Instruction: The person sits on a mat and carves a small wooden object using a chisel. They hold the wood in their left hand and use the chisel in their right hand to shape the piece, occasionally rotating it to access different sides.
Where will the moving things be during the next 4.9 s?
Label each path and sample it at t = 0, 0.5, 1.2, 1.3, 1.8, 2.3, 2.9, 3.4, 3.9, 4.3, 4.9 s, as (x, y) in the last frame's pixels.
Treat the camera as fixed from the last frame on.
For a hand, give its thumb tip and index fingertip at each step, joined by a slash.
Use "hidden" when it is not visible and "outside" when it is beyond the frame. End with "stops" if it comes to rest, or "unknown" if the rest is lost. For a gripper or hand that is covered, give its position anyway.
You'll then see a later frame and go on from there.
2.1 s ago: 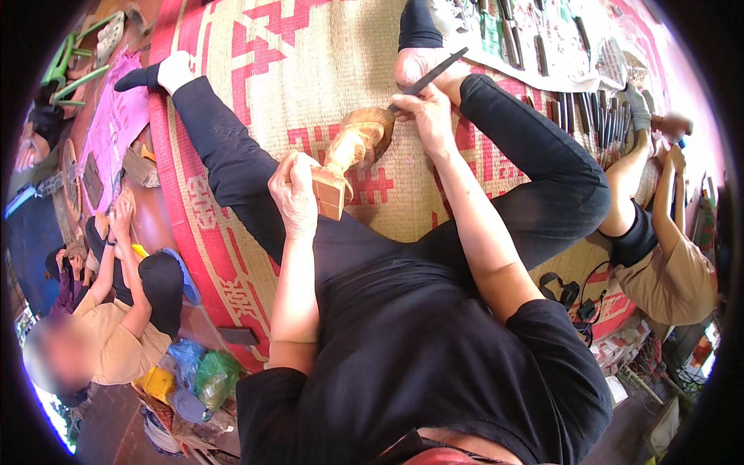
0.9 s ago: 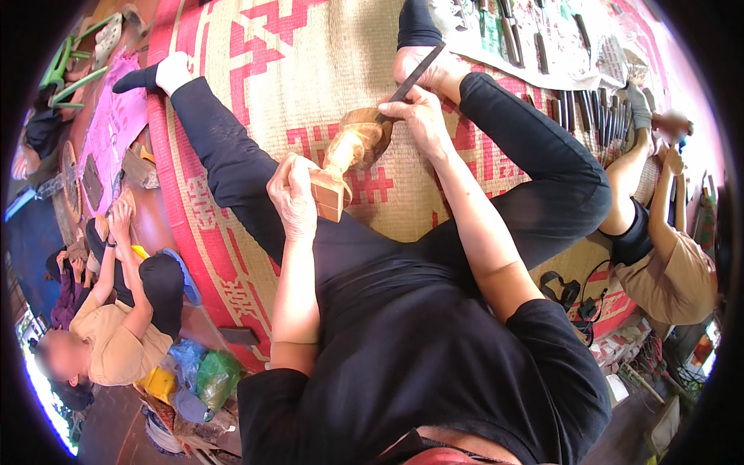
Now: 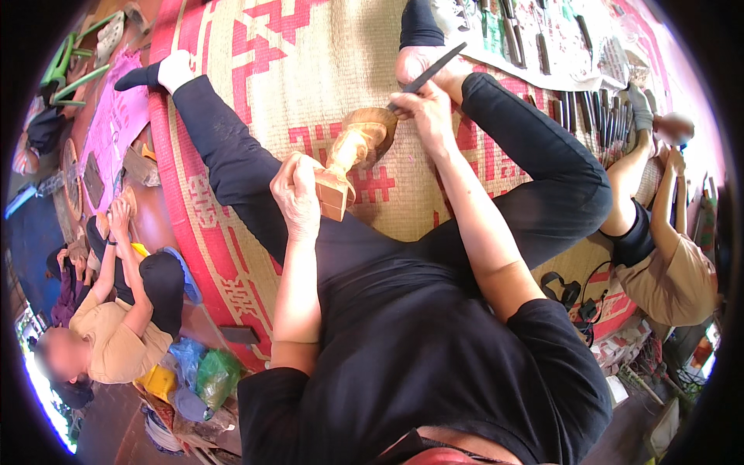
carved wooden figurine: (351, 157) (348, 157) (341, 156) (343, 154) (337, 154) (336, 153) (322, 161) (306, 165) (304, 167) stops
flat dark metal chisel: (428, 76) (428, 77) (418, 85) (426, 79) (438, 82) (431, 79) (383, 79) (390, 75) (367, 79) (366, 74) (365, 70)
left hand: (300, 158)/(311, 175) (301, 155)/(310, 172) (289, 158)/(305, 173) (291, 158)/(306, 172) (283, 160)/(301, 173) (281, 157)/(300, 171) (261, 172)/(283, 176) (246, 177)/(270, 177) (242, 183)/(268, 181) (252, 190)/(273, 187) (254, 190)/(272, 191)
right hand: (396, 95)/(398, 93) (400, 96)/(402, 94) (385, 106)/(388, 105) (393, 96)/(393, 94) (404, 91)/(406, 92) (394, 92)/(398, 92) (349, 107)/(350, 102) (356, 101)/(357, 97) (337, 106)/(341, 101) (335, 102)/(339, 96) (335, 96)/(340, 93)

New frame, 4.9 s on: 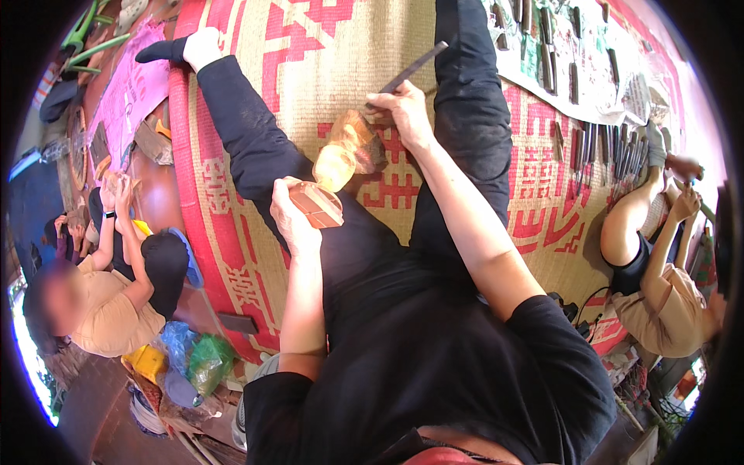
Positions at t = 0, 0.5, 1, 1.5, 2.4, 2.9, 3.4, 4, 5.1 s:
flat dark metal chisel: (406, 74) (388, 78) (383, 81) (390, 78) (391, 76) (412, 73) (396, 83) stops
right hand: (372, 96)/(377, 94) (359, 105)/(360, 98) (356, 109)/(358, 103) (361, 102)/(363, 96) (362, 100)/(366, 94) (377, 92)/(382, 90) (365, 101)/(369, 96) (361, 102)/(363, 94) (361, 107)/(364, 103)

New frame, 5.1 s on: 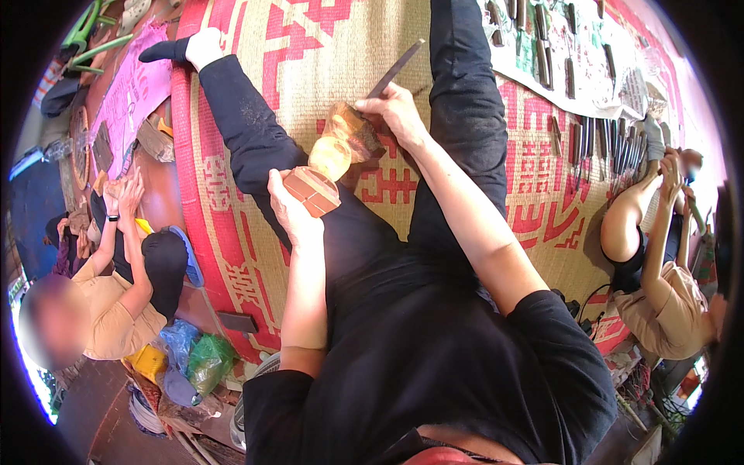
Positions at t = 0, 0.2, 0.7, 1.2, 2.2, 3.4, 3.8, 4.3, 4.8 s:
flat dark metal chisel: (389, 76) (387, 78) (409, 73) (393, 77) (388, 79) (389, 74) (397, 71) (386, 74) (382, 75)
right hand: (360, 104)/(362, 100) (362, 104)/(365, 99) (373, 94)/(376, 90) (362, 105)/(363, 100) (358, 107)/(357, 97) (357, 105)/(358, 97) (363, 93)/(366, 88) (355, 106)/(353, 97) (352, 102)/(352, 95)

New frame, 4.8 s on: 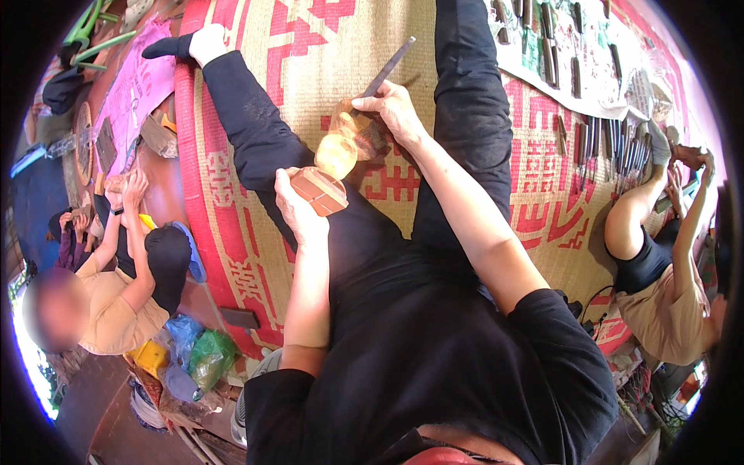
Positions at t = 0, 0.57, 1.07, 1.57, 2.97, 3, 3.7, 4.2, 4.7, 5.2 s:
flat dark metal chisel: (386, 72) (402, 66) (412, 65) (401, 67) (399, 67) (395, 70) (389, 71) (391, 73) (410, 69) (404, 67)
left hand: (275, 174)/(296, 171) (277, 174)/(300, 172) (279, 174)/(300, 173) (281, 172)/(302, 173) (284, 177)/(305, 179) stops
right hand: (355, 99)/(356, 92) (370, 87)/(371, 82) (373, 84)/(376, 82) (369, 84)/(374, 82) (369, 89)/(372, 86) (366, 93)/(367, 88) (360, 99)/(359, 89) (369, 91)/(371, 88) stops

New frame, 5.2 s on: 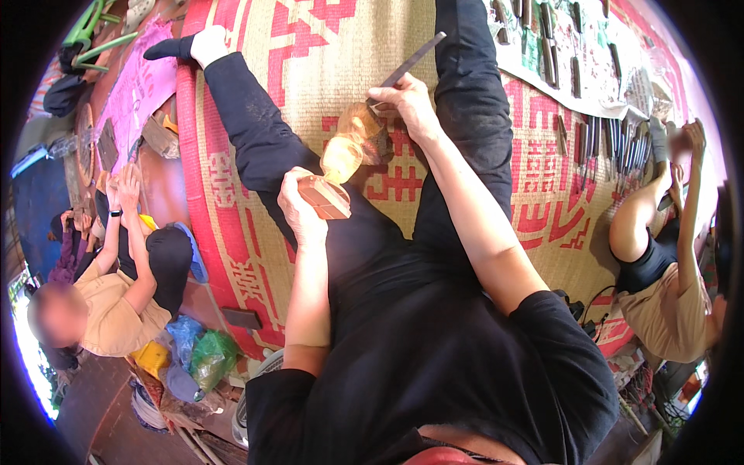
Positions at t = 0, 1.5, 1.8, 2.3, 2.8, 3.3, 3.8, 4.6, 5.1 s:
flat dark metal chisel: (406, 67) (388, 70) (407, 61) (400, 61) (391, 67) (404, 67) (387, 75) (406, 62) (392, 73)
left hand: (289, 174)/(307, 180) (288, 176)/(309, 179) (289, 176)/(310, 181) (291, 176)/(310, 183) (295, 175)/(312, 185) (319, 169)/(309, 180) (322, 174)/(315, 183) stops
right hand: (373, 90)/(376, 87) (364, 100)/(364, 93) (377, 83)/(379, 82) (372, 87)/(374, 84) (364, 99)/(364, 92) (375, 91)/(373, 86) (362, 113)/(359, 103) (377, 86)/(378, 84) (366, 110)/(365, 102)

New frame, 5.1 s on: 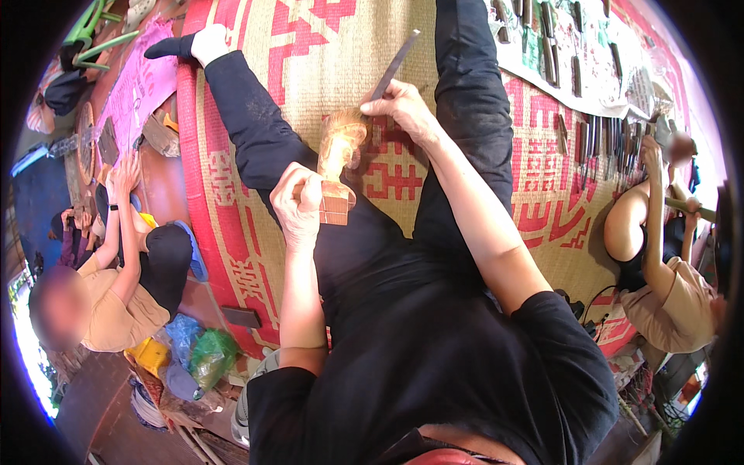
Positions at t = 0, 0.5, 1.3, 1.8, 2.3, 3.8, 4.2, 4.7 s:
carved wooden figurine: (336, 162) (338, 162) (341, 163) (344, 165) (347, 165) stops
flat dark metal chisel: (392, 71) (388, 73) (387, 74) (387, 72) (402, 65) (409, 60) (414, 60) (397, 64)
left hand: (318, 174)/(315, 185) (320, 174)/(315, 184) (331, 175)/(324, 185) (337, 177)/(326, 185) (344, 178)/(332, 185) stops
right hand: (365, 108)/(364, 100) (363, 107)/(361, 98) (364, 107)/(359, 98) (366, 105)/(362, 97) (374, 93)/(376, 87) (380, 90)/(381, 84) (384, 85)/(387, 83) (371, 97)/(369, 88)

